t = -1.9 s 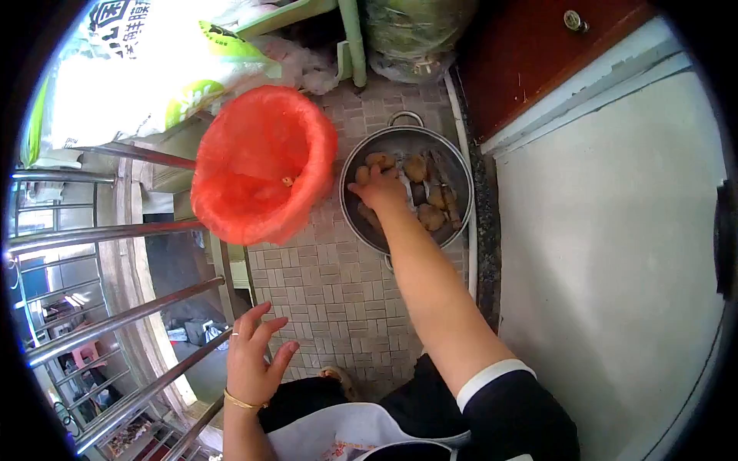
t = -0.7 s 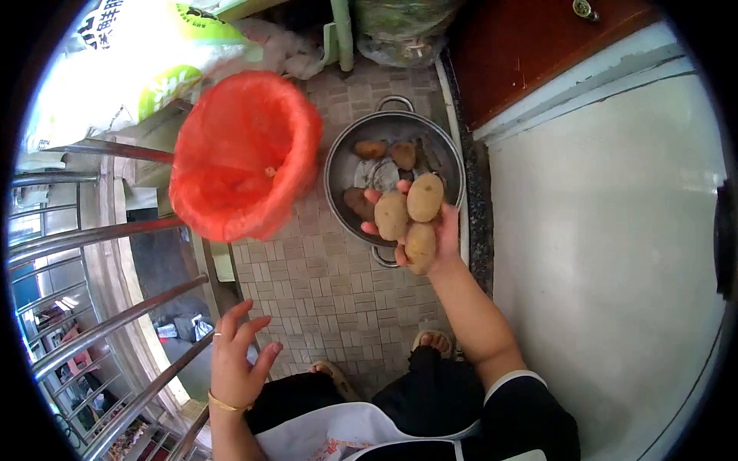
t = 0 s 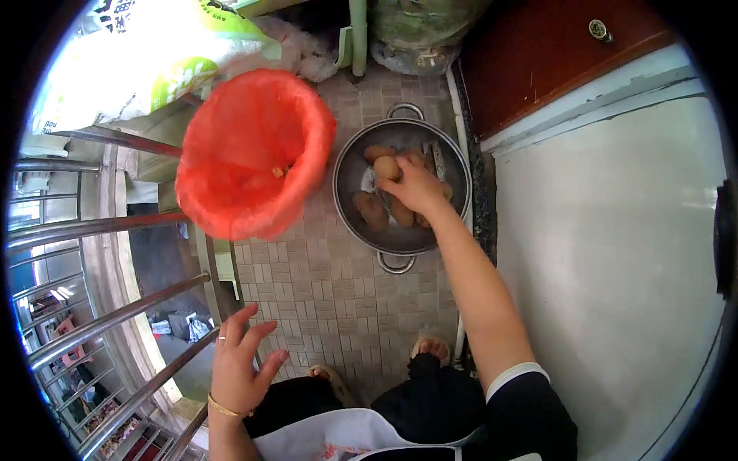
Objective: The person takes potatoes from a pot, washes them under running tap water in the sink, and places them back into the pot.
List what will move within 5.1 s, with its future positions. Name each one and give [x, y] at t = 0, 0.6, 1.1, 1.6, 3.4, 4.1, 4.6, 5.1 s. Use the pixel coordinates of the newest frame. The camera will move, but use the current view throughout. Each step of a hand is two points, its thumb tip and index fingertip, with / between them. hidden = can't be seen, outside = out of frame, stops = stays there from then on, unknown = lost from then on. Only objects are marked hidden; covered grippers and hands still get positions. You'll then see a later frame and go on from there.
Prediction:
handful of brown potatoes: [394, 187] [380, 176] hidden hidden hidden [384, 195] stops
left hand: [279, 357]/[270, 329] [344, 270]/[338, 242] [420, 121]/[417, 116] [390, 58]/[394, 66] [409, 51]/[407, 50] [409, 33]/[413, 34] [402, 19]/[403, 19] [395, 18]/[402, 23]
right hand: [381, 184]/[397, 161] [382, 180]/[391, 157] [421, 101]/[430, 96] [430, 66]/[425, 64] [404, 69]/[405, 58] [393, 47]/[399, 45] [391, 51]/[400, 43] [391, 61]/[398, 54]

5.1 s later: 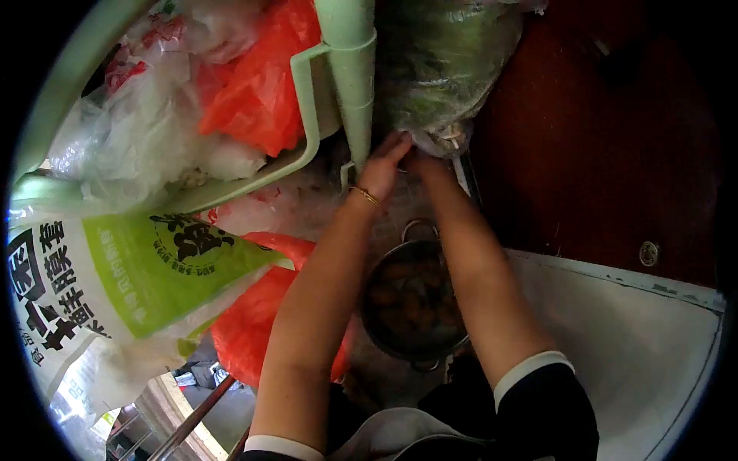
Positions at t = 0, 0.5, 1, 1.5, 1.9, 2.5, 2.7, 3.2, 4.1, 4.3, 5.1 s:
large round yellow potato: hidden [417, 279] [434, 342] [434, 342] [434, 342] [434, 342] [434, 342] hidden hidden hidden hidden
plastic bag of leafy greens: [444, 63] [444, 63] [444, 63] [444, 63] [444, 63] [493, 90] [517, 165] [489, 355] [463, 352] stops
clear bag of garlic and ginger: [444, 137] [444, 137] [444, 137] [444, 137] [444, 137] [444, 137] [444, 137] [444, 137] [424, 179] [430, 183] [436, 190]
left hand: [403, 138]/[408, 133] [403, 132]/[413, 126] [419, 200]/[411, 186] [429, 181]/[436, 165] [420, 199]/[435, 176] [471, 67]/[445, 63] [482, 146]/[475, 117] [462, 403]/[472, 392] [403, 233]/[406, 204] [407, 251]/[408, 242] [401, 207]/[403, 171]
right hand: [392, 154]/[396, 140] [429, 242]/[429, 222] [435, 153]/[432, 150] [427, 193]/[428, 182] [479, 137]/[498, 121] [520, 117]/[523, 99] [587, 200]/[582, 184] [599, 246]/[592, 210] [455, 265]/[452, 241] [452, 244]/[459, 217] [439, 188]/[432, 178]

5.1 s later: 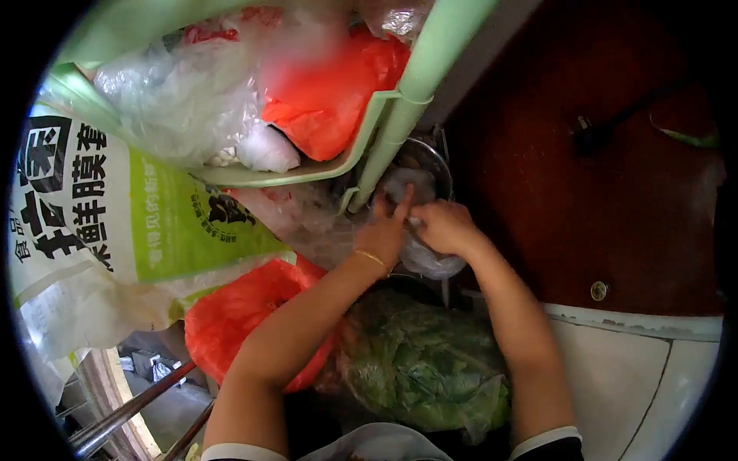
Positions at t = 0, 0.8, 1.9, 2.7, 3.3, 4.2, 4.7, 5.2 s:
plastic bag of leafy greens: [421, 363] [421, 363] [421, 363] [421, 363] [421, 363] [421, 363] [421, 374] [437, 361]
clear bag of garlic and ginger: [421, 228] [375, 293] [420, 214] [407, 191] [418, 196] [422, 167] [429, 216] [429, 216]
left hand: [390, 235]/[399, 205] [377, 353]/[390, 343] [413, 218]/[428, 196] [433, 261]/[423, 216] [408, 244]/[409, 210] [352, 350]/[361, 322] [424, 432]/[464, 395] [411, 376]/[419, 369]
right hand: [426, 226]/[421, 216] [382, 185]/[395, 158] [399, 296]/[401, 281] [418, 265]/[407, 249] [407, 297]/[409, 282] [431, 191]/[434, 187] [439, 262]/[448, 250] [475, 400]/[494, 346]

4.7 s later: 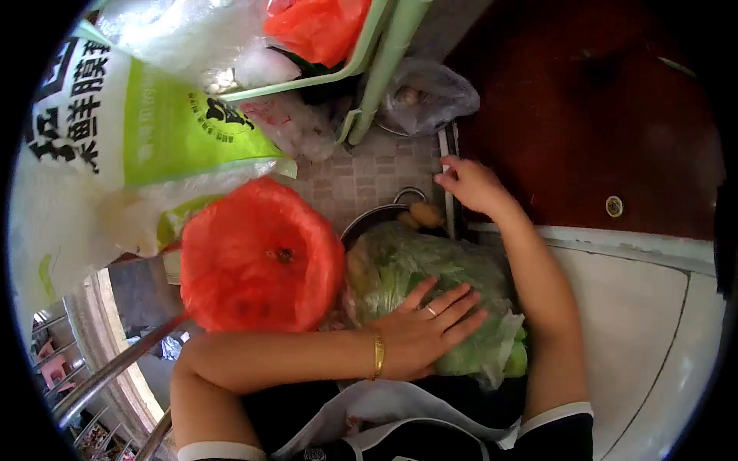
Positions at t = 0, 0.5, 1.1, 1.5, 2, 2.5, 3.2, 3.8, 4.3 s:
pair of yellow potatoes: [422, 216] [422, 216] hidden hidden hidden hidden [443, 258] [427, 269] [440, 269]
plastic bag of leafy greens: [429, 300] [445, 285] [464, 111] [463, 54] [446, 93] stops
small dark potato: hidden hidden hidden hidden hidden hidden [401, 229] [401, 243] [401, 255]
left hand: [436, 362]/[477, 315] [420, 291]/[428, 282] [443, 22]/[447, 28] [457, 64]/[451, 48] [334, 302]/[358, 260] [370, 297]/[380, 275] [403, 240]/[390, 224] [398, 230]/[404, 232] [406, 242]/[410, 244]
right hand: [442, 180]/[450, 170] [489, 323]/[505, 261] [558, 35]/[568, 18] [502, 26]/[510, 7] [438, 198]/[432, 181] [429, 196]/[421, 176] [435, 224]/[419, 230] [422, 247]/[412, 236] [441, 236]/[418, 251]

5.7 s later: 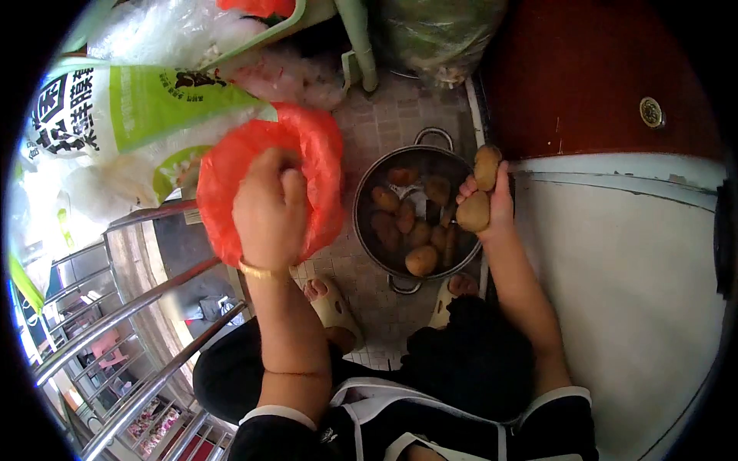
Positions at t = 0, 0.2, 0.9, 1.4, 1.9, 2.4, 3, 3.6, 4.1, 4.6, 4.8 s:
pair of yellow potatoes: [480, 190] [481, 194] [486, 202] [475, 214] [505, 210] [507, 205] [503, 208] stops
large round yellow potato: [421, 260] [421, 260] [425, 262] [449, 204] [481, 196] [485, 191] [482, 195] stops
left hand: [303, 179]/[301, 168] [300, 161]/[293, 146] [428, 267]/[414, 244] [423, 203]/[410, 198] [390, 227]/[385, 217] [403, 227]/[383, 210] [419, 219]/[417, 179] [433, 215]/[434, 186] [452, 246]/[451, 236] [453, 249]/[463, 243] [452, 248]/[459, 238]
right hand: [507, 162]/[478, 172] [502, 166]/[476, 171] [500, 183]/[479, 175] [501, 190]/[467, 183] [537, 188]/[497, 175] [535, 182]/[498, 172] [530, 184]/[493, 176] [527, 183]/[493, 175] [529, 182]/[496, 173] [528, 182]/[494, 174] [525, 181]/[490, 174]

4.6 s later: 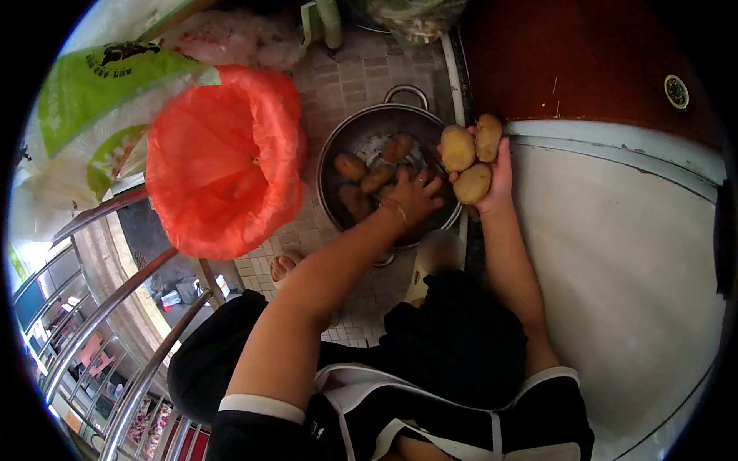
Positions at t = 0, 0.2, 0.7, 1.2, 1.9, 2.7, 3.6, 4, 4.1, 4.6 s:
handful of brown potatoes: [376, 179] [376, 179] [407, 192] [365, 163] [389, 155] [387, 162] [377, 416] outside outside [560, 456]
pair of yellow potatoes: [480, 161] [476, 160] [479, 161] [470, 163] [467, 163] [473, 178] [442, 385] outside outside outside
large round yellow potato: [457, 148] [453, 148] [456, 148] [447, 150] [444, 152] [452, 165] [422, 369] outside outside outside
left hand: [427, 208]/[437, 201] [426, 207]/[432, 197] [406, 225]/[420, 200] [321, 153]/[368, 145] [405, 173]/[394, 135] [416, 171]/[400, 153] [394, 450]/[403, 445] unknown
right hand: [508, 138]/[470, 129] [503, 136]/[466, 128] [507, 136]/[469, 127] [495, 134]/[459, 130] [492, 136]/[458, 133] [498, 145]/[465, 141] [501, 398]/[463, 392] unknown

